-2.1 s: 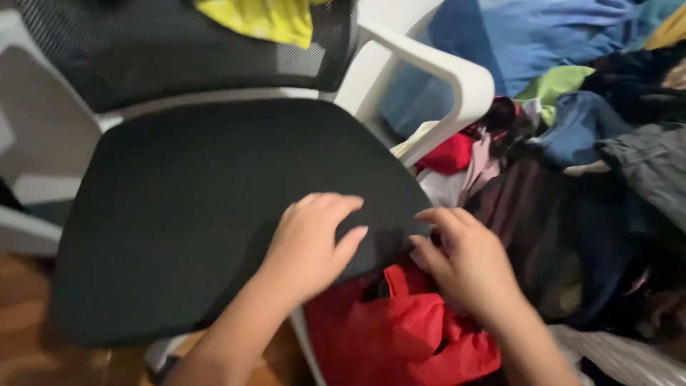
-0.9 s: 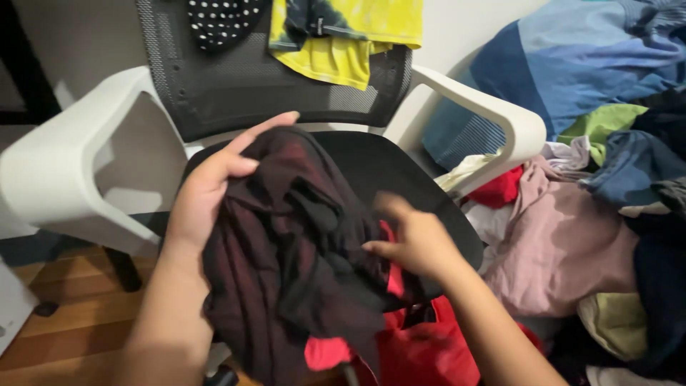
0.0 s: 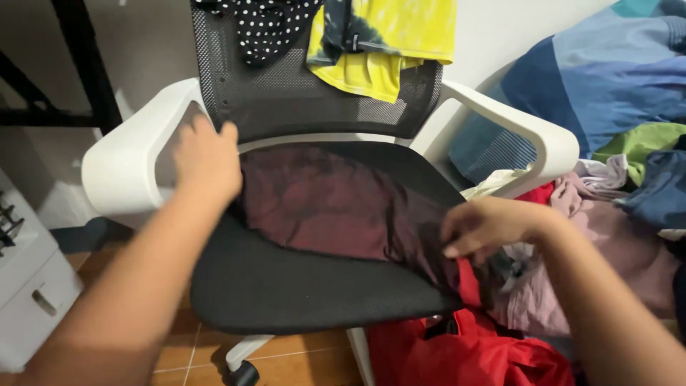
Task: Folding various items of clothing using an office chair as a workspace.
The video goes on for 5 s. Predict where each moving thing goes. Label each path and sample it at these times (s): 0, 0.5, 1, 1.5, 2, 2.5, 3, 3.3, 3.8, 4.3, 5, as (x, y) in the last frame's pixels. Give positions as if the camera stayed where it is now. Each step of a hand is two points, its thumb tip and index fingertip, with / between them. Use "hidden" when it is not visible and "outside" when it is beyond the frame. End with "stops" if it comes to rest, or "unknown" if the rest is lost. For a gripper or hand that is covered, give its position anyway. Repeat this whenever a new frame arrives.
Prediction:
maroon mesh camisole with red lining: (332, 209) (322, 210) (374, 187) (314, 212) (325, 234) (330, 236) (333, 173) (337, 141) (341, 212) (332, 242) (340, 245)
left hand: (228, 158)/(225, 133) (355, 232)/(328, 244) (315, 131)/(315, 122) (284, 110)/(252, 97) (250, 187)/(249, 195) (287, 217)/(285, 220) (214, 106)/(187, 87) (224, 34)/(229, 20) (259, 254)/(253, 235) (259, 266)/(250, 240) (276, 176)/(268, 179)
right hand: (445, 249)/(449, 241) (393, 215)/(413, 206) (463, 136)/(457, 127) (368, 201)/(362, 209) (406, 210)/(424, 172) (417, 209)/(422, 213) (482, 103)/(470, 93) (466, 41)/(462, 33) (461, 216)/(448, 212) (428, 233)/(430, 221) (393, 179)/(404, 178)

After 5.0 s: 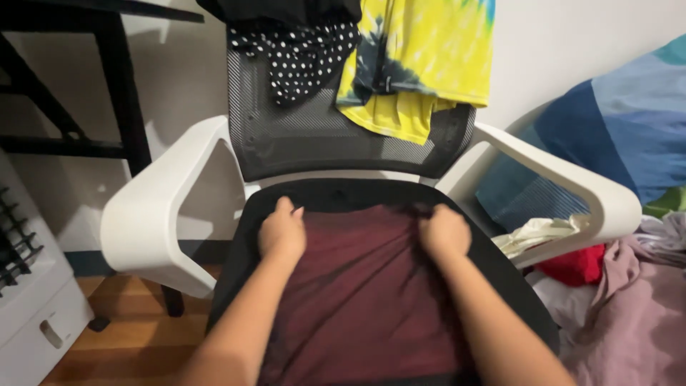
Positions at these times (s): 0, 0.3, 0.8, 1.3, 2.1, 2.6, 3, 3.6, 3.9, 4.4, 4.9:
maroon mesh camisole with red lining: (364, 289) (391, 286) (385, 270) (371, 271) (385, 272) (375, 268) (388, 271) (380, 282) (386, 268) (398, 205) (367, 273)
left hand: (299, 211)/(290, 213) (314, 203)/(306, 205) (289, 173)/(279, 177) (334, 280)/(311, 250) (278, 325)/(290, 303) (272, 295)/(280, 288) (304, 290)/(264, 279) (300, 354)/(295, 306) (269, 312)/(281, 280) (169, 109)/(164, 70) (290, 198)/(269, 167)
right hand: (422, 219)/(434, 217) (443, 215)/(468, 218) (467, 175)/(480, 179) (405, 289)/(406, 255) (502, 346)/(491, 317) (396, 310)/(393, 284) (335, 348)/(331, 299) (488, 361)/(461, 311) (516, 318)/(509, 294) outside/(681, 124) (459, 191)/(474, 174)

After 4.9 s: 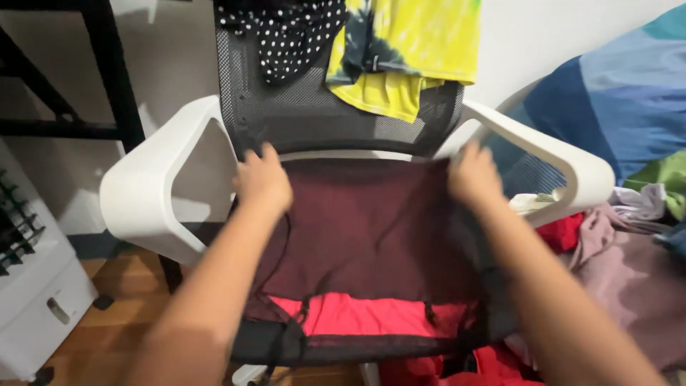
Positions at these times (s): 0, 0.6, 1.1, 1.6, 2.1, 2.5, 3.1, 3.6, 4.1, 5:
maroon mesh camisole with red lining: (364, 247) (358, 251) (384, 239) (403, 240) (387, 263) (392, 260) (375, 254) (370, 264) (371, 269) (374, 231)
left hand: (286, 174)/(264, 143) (292, 252)/(245, 228) (321, 237)/(322, 203) (354, 227)/(354, 219) (347, 218)/(345, 187) (391, 236)/(382, 213) (377, 188)/(364, 170) (309, 285)/(349, 256) (321, 373)/(360, 324) (334, 202)/(326, 205)
right hand: (456, 164)/(471, 147) (369, 252)/(377, 222) (351, 267)/(346, 239) (360, 264)/(361, 231) (431, 240)/(440, 240) (446, 255)/(467, 246) (392, 309)/(363, 277) (454, 307)/(417, 280) (439, 316)/(425, 300) (409, 202)/(418, 202)

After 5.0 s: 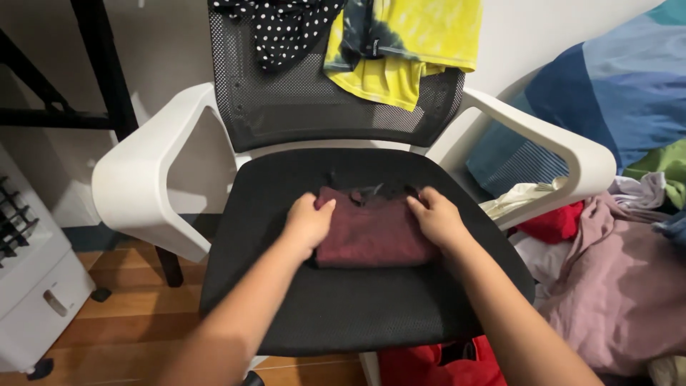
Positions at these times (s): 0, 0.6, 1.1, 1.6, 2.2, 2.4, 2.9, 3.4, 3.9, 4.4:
maroon mesh camisole with red lining: (373, 231) (379, 226) (355, 251) outside outside outside outside hidden hidden hidden
left hand: (333, 201)/(325, 205) (378, 229)/(362, 198) (318, 228)/(283, 216) outside outside/(152, 385) outside/(163, 376) outside/(173, 372) (277, 320)/(270, 287) (394, 284)/(380, 252) (414, 284)/(402, 254)
right hand: (408, 202)/(416, 202) (395, 231)/(399, 207) (395, 233)/(390, 240) outside/(189, 379) outside outside outside/(196, 383) (282, 380)/(287, 330) (431, 294)/(429, 264) (580, 231)/(581, 223)

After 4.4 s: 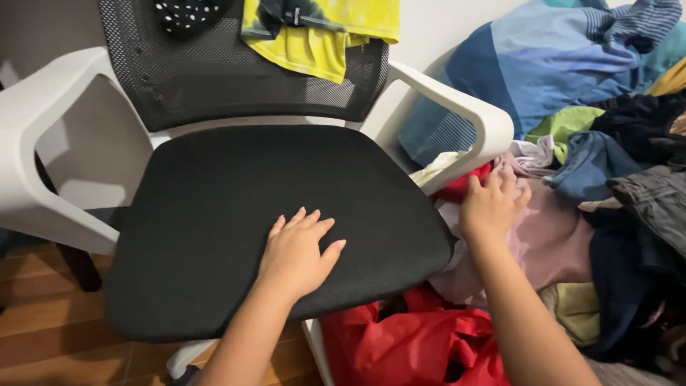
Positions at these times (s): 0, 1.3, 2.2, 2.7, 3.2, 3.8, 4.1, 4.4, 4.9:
red ribbed halter top with ties: (461, 184) (375, 201) (199, 179) (234, 225) (19, 209) (195, 82) (260, 133) (266, 170) (273, 202)
left hand: (339, 243)/(329, 219) (359, 219)/(371, 202) (40, 112)/(71, 95) (192, 182)/(176, 154) outside outside (252, 139)/(220, 100) (277, 200)/(259, 151) (261, 155)/(234, 127)
right hand: (473, 188)/(474, 182) (340, 243)/(345, 214) (369, 197)/(379, 200) (300, 165)/(300, 110) (290, 232)/(277, 213) outside (382, 181)/(372, 140) (268, 233)/(261, 133) (303, 178)/(283, 156)

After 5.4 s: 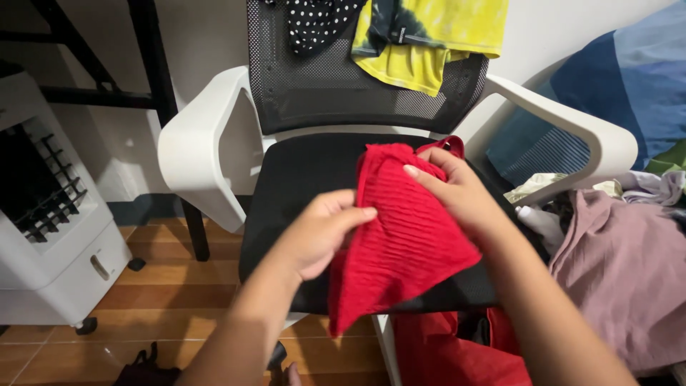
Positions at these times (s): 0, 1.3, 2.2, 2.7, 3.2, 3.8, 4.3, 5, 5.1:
red ribbed halter top with ties: (397, 231) (378, 208) (384, 218) (383, 214) (384, 218) (387, 211) (381, 214) (387, 219) (387, 219)
left hand: (371, 210)/(385, 205) (355, 161)/(370, 153) (361, 175)/(374, 162) (369, 176)/(376, 161) (375, 187)/(380, 170) (381, 186)/(375, 170) (371, 170)/(374, 163) (372, 177)/(375, 166) (368, 186)/(372, 164)
right hand: (413, 168)/(412, 169) (392, 167)/(401, 135) (405, 175)/(414, 151) (401, 175)/(411, 153) (391, 180)/(395, 165) (406, 171)/(411, 157) (395, 178)/(404, 163) (410, 162)/(402, 172) (412, 161)/(402, 170)

